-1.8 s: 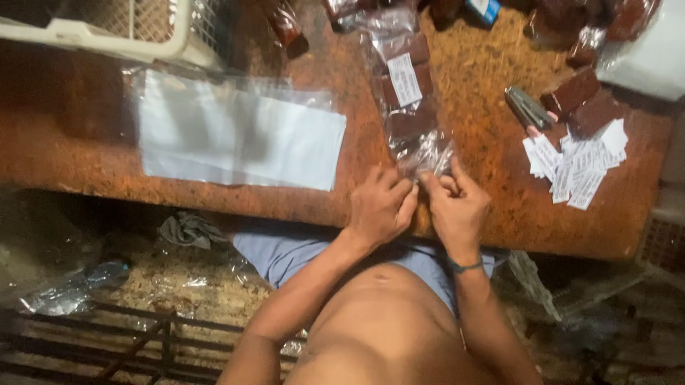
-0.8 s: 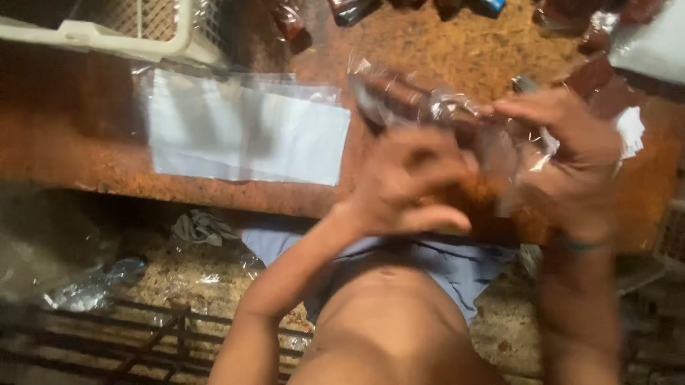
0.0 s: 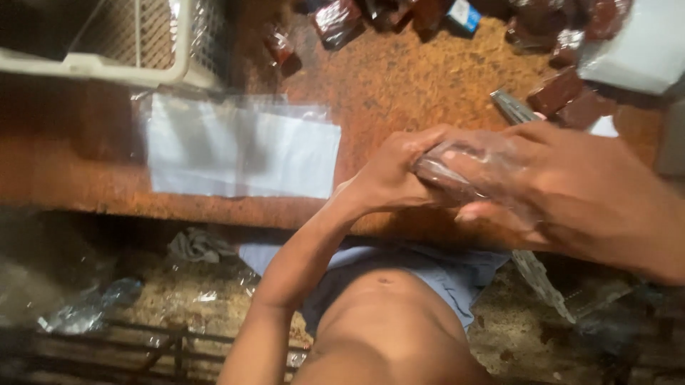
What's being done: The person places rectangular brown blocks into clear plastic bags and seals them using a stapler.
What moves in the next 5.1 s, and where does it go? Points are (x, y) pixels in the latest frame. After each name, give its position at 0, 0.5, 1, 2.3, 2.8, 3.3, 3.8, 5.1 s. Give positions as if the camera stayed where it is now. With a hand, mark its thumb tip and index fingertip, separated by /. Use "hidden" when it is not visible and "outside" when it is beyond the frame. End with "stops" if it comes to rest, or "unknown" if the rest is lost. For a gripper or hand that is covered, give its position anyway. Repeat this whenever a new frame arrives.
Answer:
labelled clear bag of brown blocks: (455, 173) (444, 167) (448, 165) (442, 159) (453, 166) (451, 172) (446, 181) (459, 176)
metal stapler with pink tips: (514, 109) (514, 109) (514, 109) (514, 109) (514, 109) (514, 109) (520, 106) (540, 143)
left hand: (460, 192)/(476, 147) (465, 175)/(474, 158) (466, 157)/(469, 162) (492, 124)/(486, 97) (467, 144)/(469, 151) (464, 138)/(458, 124) (454, 155)/(450, 164) (490, 147)/(487, 153)
right hand: (472, 222)/(440, 160) (468, 142)/(491, 154) (481, 188)/(504, 129) (461, 158)/(460, 150) (484, 152)/(495, 129) (476, 170)/(479, 143) (486, 131)/(516, 96) (549, 97)/(521, 131)

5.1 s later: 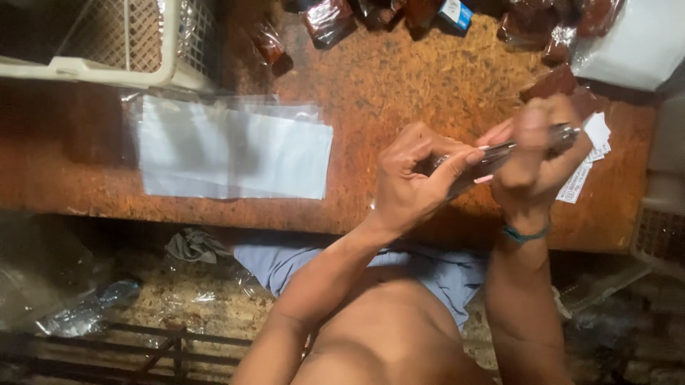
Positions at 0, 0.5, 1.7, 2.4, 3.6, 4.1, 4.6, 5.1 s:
labelled clear bag of brown blocks: (449, 176) (447, 176) hidden (131, 34) stops
metal stapler with pink tips: (522, 148) (514, 139) (513, 183) (524, 178) stops
clear plastic bag: hidden hidden hidden (327, 104) (354, 92) (344, 87) (327, 109) (324, 110)
right hand: (531, 102)/(505, 134) (535, 96)/(495, 138) (494, 182)/(510, 173) (362, 148)/(366, 135) (609, 92)/(635, 79) unknown

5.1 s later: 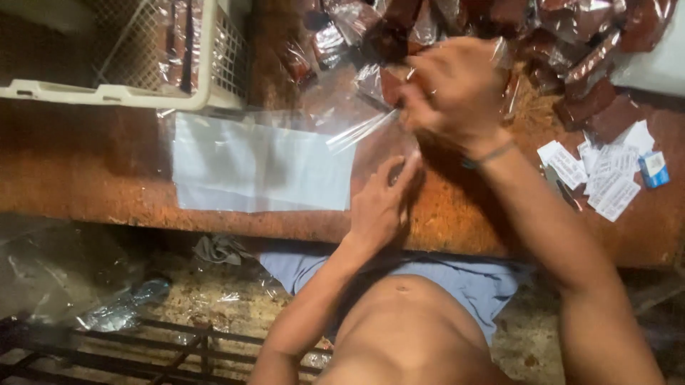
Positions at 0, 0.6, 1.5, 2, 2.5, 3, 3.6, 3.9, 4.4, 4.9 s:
clear plastic bag: (359, 120) (362, 115) (353, 121) (361, 121) (375, 120) (407, 121) (429, 121) (427, 115) (429, 127) (429, 127)
wrapped brown blocks: (398, 83) (432, 153) (421, 164) (466, 175) (454, 161) (448, 189) (438, 156) (433, 138) (428, 140) (428, 140)
left hand: (396, 199)/(417, 154) (398, 199)/(412, 171) (404, 204)/(414, 184) (395, 197)/(411, 157) (401, 206)/(427, 158) (436, 196)/(475, 178) (426, 190)/(429, 158) (425, 199)/(431, 161) (440, 173)/(427, 134) (423, 172)/(418, 147)
right hand: (402, 88)/(411, 65) (427, 155)/(447, 133) (414, 171)/(433, 146) (464, 194)/(477, 145) (459, 184)/(468, 151) (464, 195)/(451, 196) (437, 193)/(443, 197) (442, 162)/(448, 145) (489, 87)/(522, 67) (607, 26)/(621, 29)

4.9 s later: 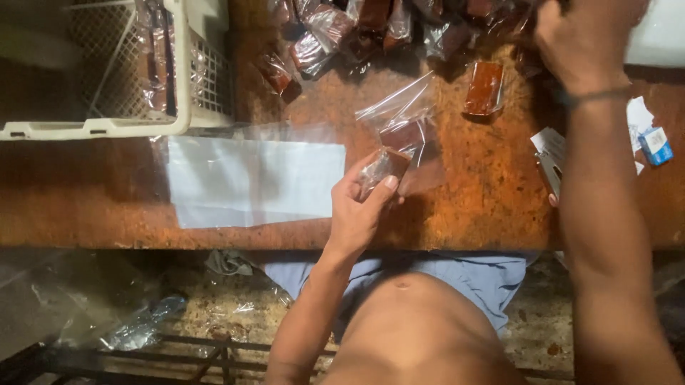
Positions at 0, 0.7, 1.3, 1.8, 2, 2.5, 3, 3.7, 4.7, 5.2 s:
clear plastic bag: (405, 128) (405, 128) (402, 133) (397, 135) (399, 137) (400, 142) (401, 135) (372, 136) (373, 126) (365, 131)
wrapped brown blocks: (407, 139) (407, 139) (407, 139) (407, 139) (407, 139) (407, 139) (407, 139) (407, 139) (374, 124) (360, 126)
wrapped brown blocks: (381, 171) (460, 205) (477, 168) (485, 208) (440, 227) (433, 196) (433, 175) (396, 171) (392, 154) (390, 155)
left hand: (394, 179)/(389, 153) (440, 216)/(446, 177) (410, 178)/(417, 163) (399, 190)/(366, 163) (399, 194)/(373, 163) (401, 195)/(385, 159) (410, 202)/(404, 169) (380, 193)/(375, 169) (364, 181)/(351, 157) (394, 191)/(401, 181)
right hand: (562, 5)/(575, 8) (462, 223)/(497, 157) (461, 182)/(491, 143) (481, 228)/(499, 184) (441, 237)/(437, 208) (451, 189)/(440, 169) (431, 191)/(442, 165) (414, 194)/(432, 176) (379, 173)/(406, 137) (413, 163)/(410, 143)

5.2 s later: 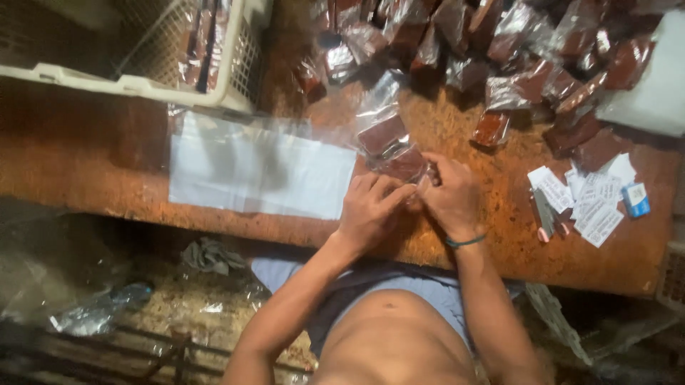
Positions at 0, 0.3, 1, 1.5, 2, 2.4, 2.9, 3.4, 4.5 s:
clear plastic bag: (387, 137) (393, 142) (408, 135) (408, 135) (408, 135) (408, 135) (402, 139) stops
wrapped brown blocks: (382, 133) (390, 135) (393, 119) (395, 110) stops
wrapped brown blocks: (405, 165) (403, 163) (403, 147) (403, 136) stops
wrapped brown blocks: (490, 129) (490, 129) (497, 127) (444, 185) (400, 165) (457, 197) (477, 192) (435, 223) (424, 186)
left hand: (404, 198)/(411, 190) (412, 211)/(419, 194) (425, 126)/(410, 83) (458, 198)/(453, 167) (379, 172)/(395, 159) (425, 208)/(433, 174) (418, 195)/(415, 174) (406, 199)/(373, 165) (395, 192)/(381, 191)
right hand: (422, 177)/(424, 158) (407, 180)/(421, 156) (468, 149)/(461, 129) (460, 187)/(464, 163) (499, 84)/(503, 67) (469, 208)/(478, 208) (473, 205)/(488, 184) (433, 238)/(430, 200) (433, 189)/(424, 164)

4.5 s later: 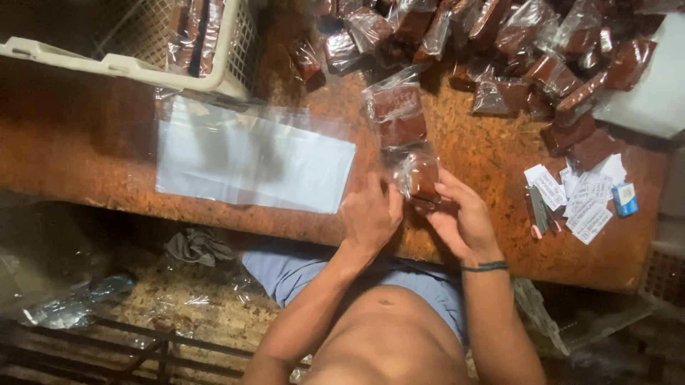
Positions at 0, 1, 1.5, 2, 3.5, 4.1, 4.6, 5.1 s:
clear plastic bag: (402, 134) (406, 128) (403, 129) (403, 129) (405, 127) (416, 130) (409, 125) (408, 127)
wrapped brown blocks: (396, 102) (400, 97) (399, 74) (399, 74) (399, 74) (399, 84) (403, 85) (412, 76)
wrapped brown blocks: (402, 130) (408, 124) (402, 102) (402, 102) (402, 102) (409, 111) (412, 114) (421, 104)
wrapped brown blocks: (423, 180) (414, 153) (406, 135) (406, 135) (406, 135) (421, 144) (421, 147) (427, 134)
wrapped brown blocks: (500, 97) (500, 97) (494, 98) (485, 177) (419, 198) (434, 178) (433, 177) (430, 163)
left hand: (395, 185)/(380, 184) (414, 191)/(426, 174) (349, 103)/(338, 96) (364, 138)/(348, 93) (396, 203)/(390, 175) (418, 215)/(409, 218) (431, 199)/(439, 182) (414, 190)/(421, 176)
right hand: (433, 182)/(424, 157) (424, 171)/(425, 157) (493, 110)/(511, 70) (465, 190)/(505, 152) (427, 190)/(426, 179) (422, 197)/(425, 200) (431, 181)/(438, 166) (476, 206)/(482, 193)

